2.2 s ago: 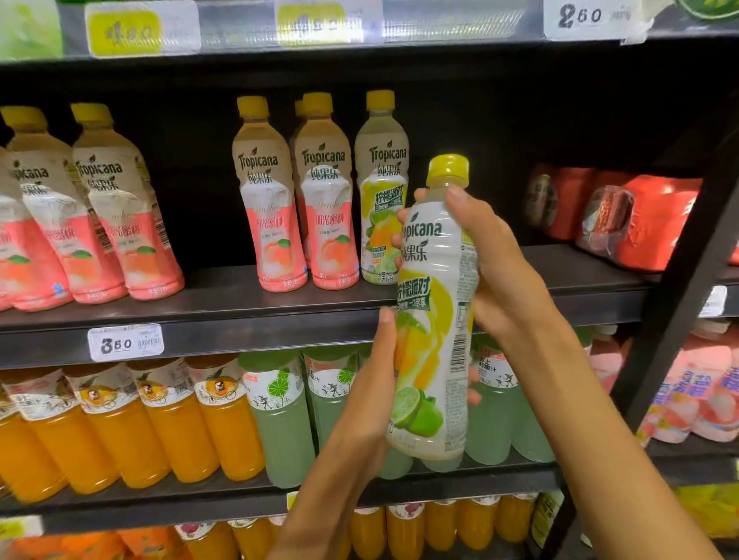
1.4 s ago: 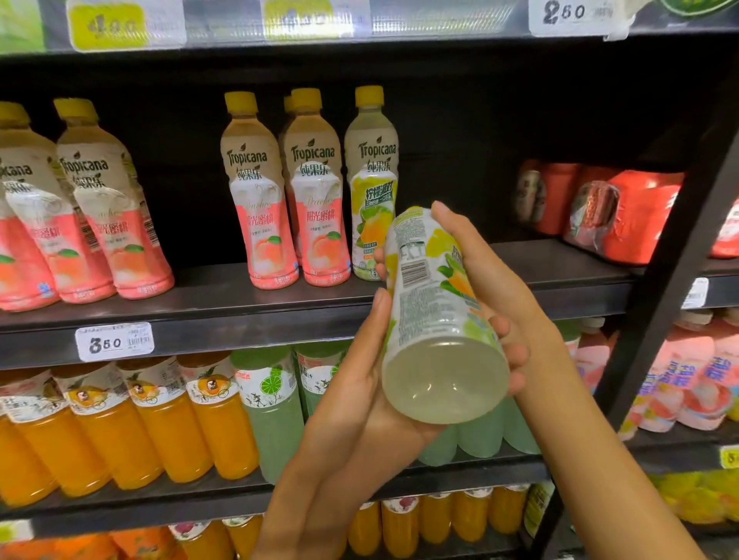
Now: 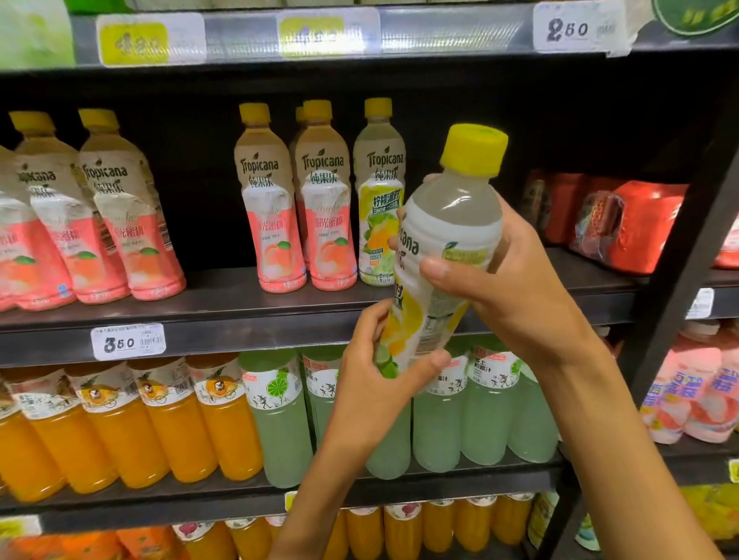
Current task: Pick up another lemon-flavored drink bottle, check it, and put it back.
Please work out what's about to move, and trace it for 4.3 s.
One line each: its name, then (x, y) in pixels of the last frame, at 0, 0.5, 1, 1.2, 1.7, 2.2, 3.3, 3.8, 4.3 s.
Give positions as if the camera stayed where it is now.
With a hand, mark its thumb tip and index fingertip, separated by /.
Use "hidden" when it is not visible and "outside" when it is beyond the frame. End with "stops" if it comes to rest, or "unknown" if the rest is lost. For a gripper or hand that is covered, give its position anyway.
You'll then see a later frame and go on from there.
Tropicana lemon drink bottle with yellow cap: (441, 260) (441, 305) (455, 281) (445, 259) (443, 270) (436, 292) (426, 272) (448, 281) (447, 295)
left hand: (457, 354)/(415, 300) (429, 343)/(405, 279) (446, 368)/(439, 325) (420, 326)/(424, 294) (394, 308)/(446, 312) (403, 301)/(436, 301) (396, 287)/(435, 300) (439, 294)/(485, 291) (445, 301)/(489, 303)
right hand: (417, 261)/(417, 190) (418, 353)/(403, 238) (466, 238)/(411, 197) (465, 207)/(423, 174) (438, 183)/(414, 182) (441, 173)/(410, 182) (441, 163)/(397, 180) (445, 178)/(394, 212) (430, 197)/(390, 223)

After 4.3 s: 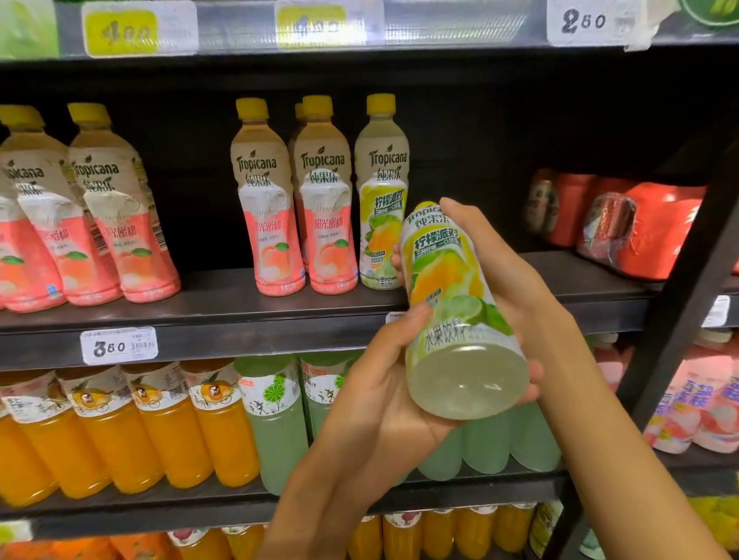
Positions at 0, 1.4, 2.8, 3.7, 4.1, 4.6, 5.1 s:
Tropicana lemon drink bottle with yellow cap: (453, 303) (444, 289) (445, 298) (431, 311) (429, 311) (434, 303) (434, 286)
left hand: (452, 312)/(498, 313) (417, 339)/(406, 273) (396, 340)/(439, 331) (412, 343)/(470, 367) (394, 343)/(439, 336) (437, 347)/(456, 345) (444, 341)/(449, 335)
right hand: (435, 199)/(392, 225) (422, 329)/(424, 234) (450, 192)/(415, 205) (478, 181)/(409, 192) (438, 198)/(403, 199) (423, 203)/(412, 190) (445, 192)/(423, 176)

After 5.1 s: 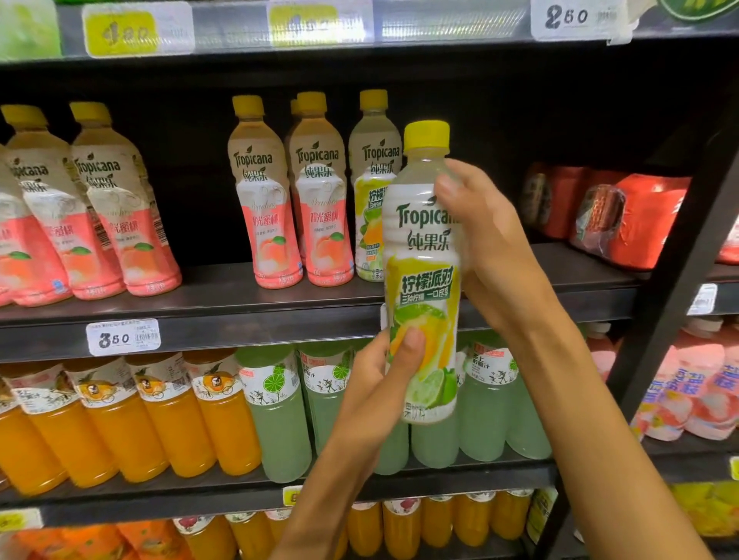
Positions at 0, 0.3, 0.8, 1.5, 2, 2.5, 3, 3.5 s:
Tropicana lemon drink bottle with yellow cap: (424, 275) (435, 281) (433, 256) (457, 186) (468, 193) (447, 189) stops
Tropicana lemon drink bottle with yellow cap: (373, 187) (373, 187) (373, 187) (373, 187) (373, 187) (373, 187) (380, 185) (389, 186)
left hand: (431, 325)/(440, 323) (446, 347)/(442, 323) (458, 328)/(442, 303) (463, 271)/(428, 232) (470, 258)/(440, 226) (443, 256)/(422, 225) (397, 247)/(373, 217) (404, 236)/(360, 204)
right hand: (432, 184)/(413, 169) (414, 192)/(410, 178) (407, 196)/(421, 176) (428, 151)/(470, 104) (447, 148)/(481, 116) (427, 145)/(452, 146) (422, 146)/(432, 162) (432, 160)/(429, 175)

